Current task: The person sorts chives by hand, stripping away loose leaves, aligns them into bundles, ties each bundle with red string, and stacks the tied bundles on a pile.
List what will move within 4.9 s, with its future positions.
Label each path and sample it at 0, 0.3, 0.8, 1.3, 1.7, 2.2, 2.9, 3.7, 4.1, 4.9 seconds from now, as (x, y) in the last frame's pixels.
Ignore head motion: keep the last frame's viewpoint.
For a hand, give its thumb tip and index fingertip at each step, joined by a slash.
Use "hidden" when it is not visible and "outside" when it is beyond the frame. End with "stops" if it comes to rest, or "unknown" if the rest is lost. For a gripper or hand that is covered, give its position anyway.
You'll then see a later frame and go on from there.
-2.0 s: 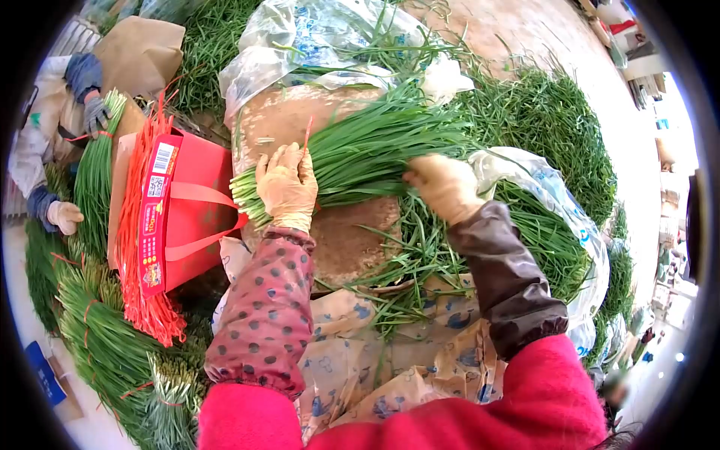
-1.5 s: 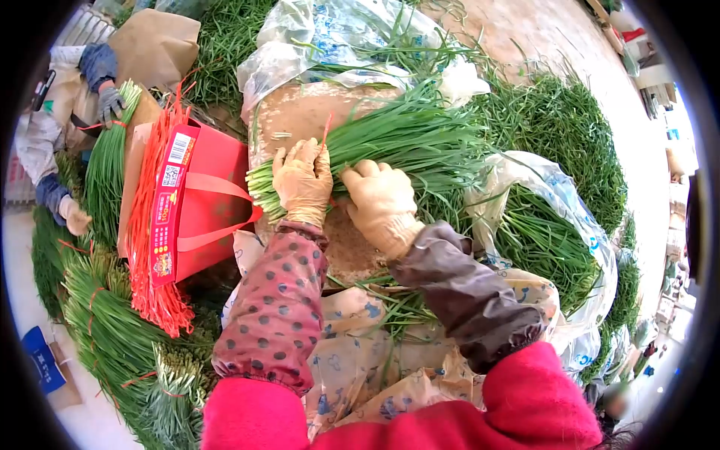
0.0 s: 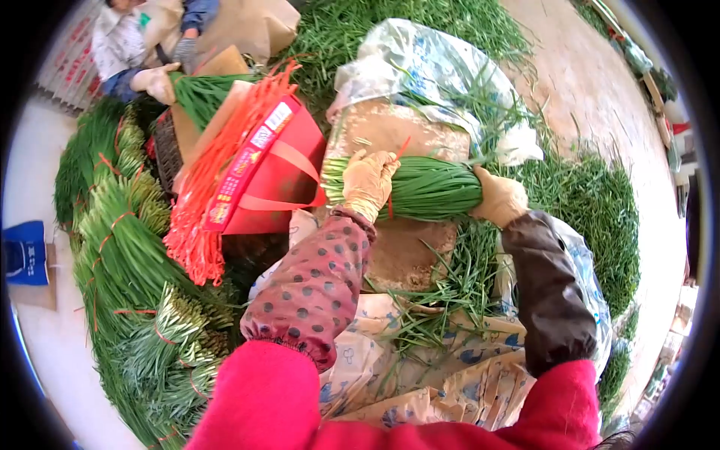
chive bundle tied with red string: (419, 187) (458, 138) (462, 160) (434, 186) (431, 187) (438, 190) (442, 194) (437, 198) (449, 193) (446, 261)
left hand: (394, 161)/(390, 158) (384, 150)/(391, 141) (394, 154)/(391, 147) (393, 180)/(395, 167) (385, 234)/(373, 160) (377, 203)/(374, 175) (387, 207)/(390, 175) (382, 224)/(374, 172) (371, 246)/(390, 173) (440, 335)/(390, 279)
right hand: (477, 211)/(478, 169) (508, 112)/(482, 77) (548, 172)/(523, 106) (402, 175)/(407, 166) (404, 161)/(401, 162) (389, 227)/(386, 219) (399, 246)/(398, 235) (374, 252)/(383, 264) (376, 313)/(374, 293) (449, 308)/(429, 306)

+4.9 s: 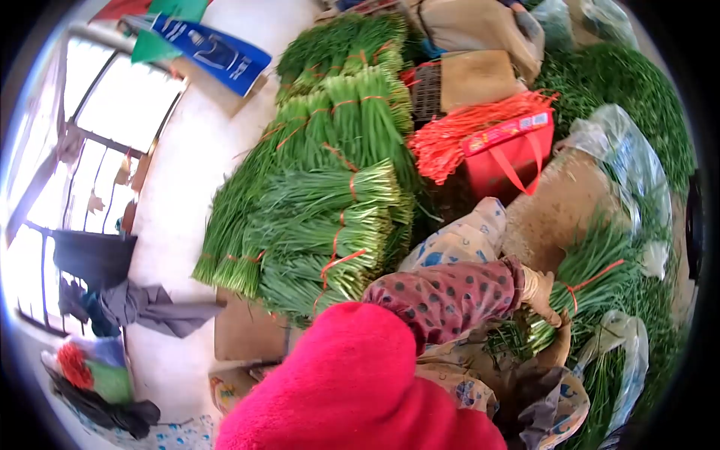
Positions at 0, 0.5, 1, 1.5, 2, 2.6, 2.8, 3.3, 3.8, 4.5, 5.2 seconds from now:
chive bundle tied with red string: (585, 276) (558, 181) (281, 123) (325, 157) (336, 156) (350, 156) (365, 156) (386, 98) hidden hidden hidden
left hand: (549, 327)/(541, 271) (558, 242)/(518, 167) (250, 129)/(270, 109) (325, 152)/(335, 157) (347, 175)/(346, 130) (358, 176)/(366, 136) (366, 175)/(377, 141) (356, 169)/(367, 136) (591, 275)/(602, 282) (609, 331)/(606, 328) (600, 335)/(598, 332)
right hand: (566, 313)/(553, 306) (523, 296)/(572, 252) (502, 268)/(529, 235) (472, 292)/(483, 267) (453, 250)/(461, 227) (393, 220)/(403, 198) (403, 224)/(415, 214) (510, 295)/(533, 263) (593, 416)/(604, 413) (596, 371)/(625, 350) (592, 360)/(597, 352)

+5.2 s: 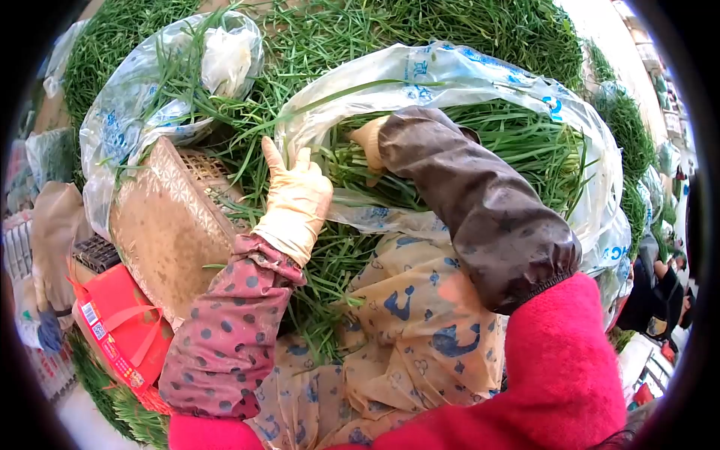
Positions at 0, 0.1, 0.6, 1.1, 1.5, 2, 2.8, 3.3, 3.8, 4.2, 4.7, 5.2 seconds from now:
loose handful of chives: hidden hidden (394, 148) (387, 143) (399, 171) (400, 169) (390, 185) (406, 163) (648, 137) hidden outside (84, 371)
left hand: (310, 187)/(309, 186) (312, 189)/(311, 188) (311, 228)/(316, 179) (370, 145)/(353, 121) (361, 138)/(363, 131) (426, 191)/(382, 145) (368, 177)/(373, 171) (362, 192)/(363, 145) (374, 214)/(401, 166) outside/(415, 353) outside/(177, 414) (187, 403)/(149, 390)
right hand: (369, 160)/(360, 144) (368, 162)/(357, 145) (385, 155)/(369, 122) (396, 158)/(373, 114) (427, 140)/(394, 103) (402, 183)/(389, 133) (392, 191)/(384, 152) (398, 181)/(378, 134) unknown

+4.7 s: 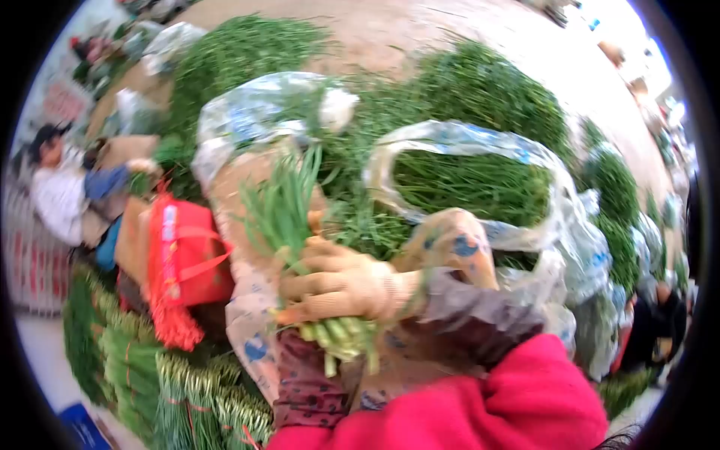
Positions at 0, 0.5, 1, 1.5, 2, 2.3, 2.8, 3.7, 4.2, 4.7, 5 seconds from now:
loose handful of chives: (306, 253) (258, 160) (246, 204) (248, 191) (317, 298) (299, 302) (327, 324) (285, 343) (282, 351) (295, 337) (296, 341)
left hand: (280, 261)/(300, 220) (312, 216)/(291, 199) (276, 214)/(254, 188) (298, 259)/(278, 238) (297, 283)/(327, 267) (295, 293)/(312, 273) (345, 370)/(354, 352) (310, 375)/(304, 344) (304, 382)/(294, 360) (290, 381)/(275, 335) (289, 385)/(279, 342)
right hand: (325, 323)/(287, 315) (273, 211)/(270, 164) (267, 227)/(239, 175) (247, 205)/(253, 192) (320, 337)/(296, 330) (347, 302)/(333, 270) (354, 210)/(342, 199) (319, 221)/(329, 207) (343, 157)/(340, 155) (283, 284)/(284, 263) (331, 208)/(331, 209)

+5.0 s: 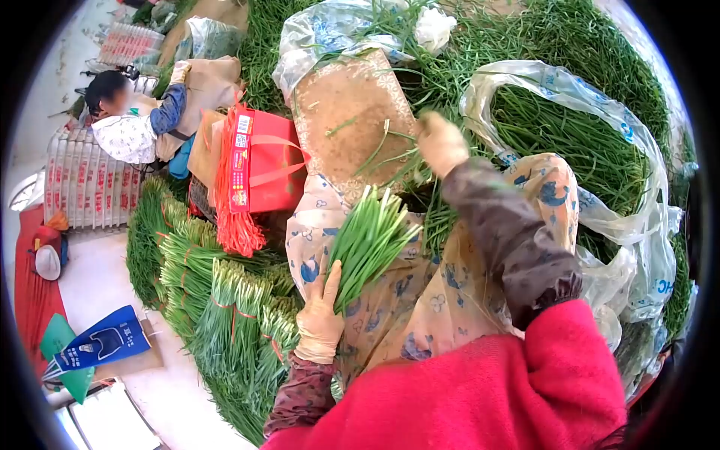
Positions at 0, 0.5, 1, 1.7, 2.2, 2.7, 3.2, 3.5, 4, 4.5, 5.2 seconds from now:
loose handful of chives: (354, 264) (356, 260) (330, 269) (330, 273) (340, 276) (329, 265) (327, 263) (327, 264) (335, 264) (340, 260) (324, 259)
left hand: (334, 309)/(336, 263) (335, 301)/(326, 267) (341, 310)/(343, 298) (329, 321)/(351, 303) (333, 314)/(355, 299) (327, 310)/(355, 285) (325, 310)/(352, 282) (326, 311)/(354, 289) (333, 315)/(360, 287) (333, 312)/(363, 286) (324, 307)/(352, 274)
right hand: (419, 129)/(420, 130) (370, 205)/(365, 192) (388, 176)/(391, 162) (369, 204)/(340, 147) (358, 203)/(326, 158) (389, 102)/(376, 91) (388, 208)/(395, 197) (394, 179)/(390, 178) (366, 193)/(356, 167) (378, 197)/(360, 167) (430, 111)/(439, 93)

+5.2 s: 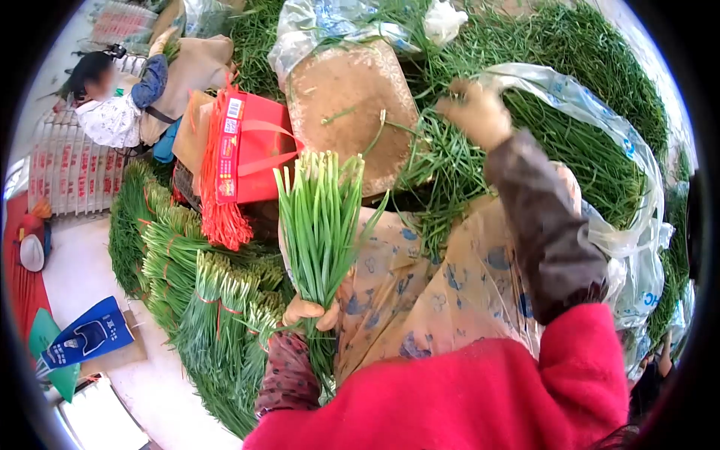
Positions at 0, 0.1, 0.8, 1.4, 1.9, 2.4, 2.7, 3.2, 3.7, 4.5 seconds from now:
loose handful of chives: (319, 259) (321, 254) (370, 249) (371, 224) (353, 79) (357, 252) (392, 249) (352, 235) (226, 168) (351, 146)
left hand: (319, 311)/(348, 275) (321, 309)/(348, 276) (377, 305)/(349, 251) (382, 265)/(336, 190) (404, 283)/(395, 228) (333, 279)/(356, 145) (390, 232)/(404, 174) (354, 199)/(324, 150) (228, 124)/(197, 105) (203, 235)/(195, 227)
right hand: (440, 109)/(450, 90) (400, 202)/(395, 172) (392, 187)/(374, 148) (378, 121)/(375, 109) (365, 50)/(380, 24) (309, 231)/(281, 156) (372, 196)/(327, 151) (364, 217)/(339, 102) (350, 191)/(298, 46) (363, 173)/(358, 125)

